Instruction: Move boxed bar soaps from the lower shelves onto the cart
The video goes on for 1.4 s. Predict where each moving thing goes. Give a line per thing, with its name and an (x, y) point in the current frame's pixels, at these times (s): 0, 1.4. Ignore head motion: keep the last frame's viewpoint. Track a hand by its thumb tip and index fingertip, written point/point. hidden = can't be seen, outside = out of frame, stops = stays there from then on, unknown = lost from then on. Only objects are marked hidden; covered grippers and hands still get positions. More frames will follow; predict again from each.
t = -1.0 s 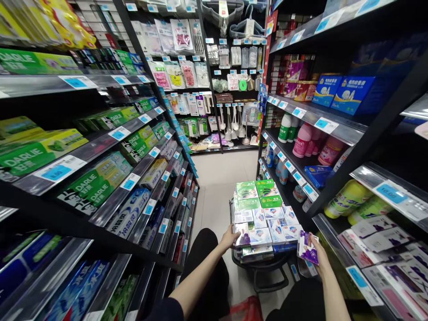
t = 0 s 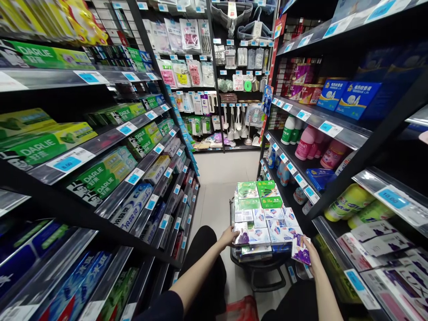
left hand: (239, 232)/(237, 228) (239, 234)/(235, 219)

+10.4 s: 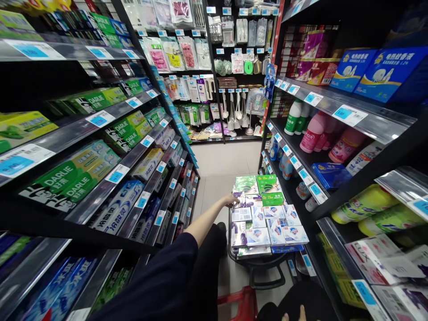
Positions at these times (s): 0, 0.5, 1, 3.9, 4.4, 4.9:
white and purple Lux soap box: hidden hidden hidden (311, 243) (249, 173) (246, 185)

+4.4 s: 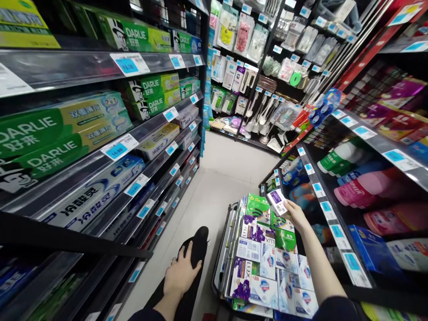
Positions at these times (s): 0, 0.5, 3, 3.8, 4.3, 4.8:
white and purple Lux soap box: (278, 202) (259, 207) (255, 210) stops
white and purple Lux soap box: hidden hidden hidden (282, 214) (272, 219) (271, 220)
right hand: (283, 203)/(280, 201) (263, 204)/(262, 203) unknown

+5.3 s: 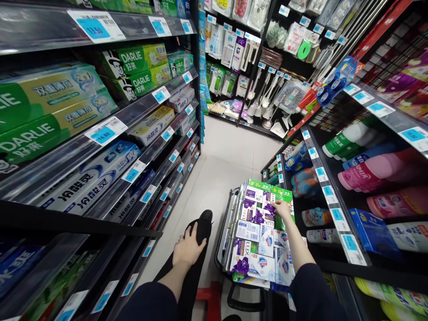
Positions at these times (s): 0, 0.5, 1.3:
right hand: (270, 202)/(273, 206) (272, 199)/(273, 204) (242, 194)/(244, 185)

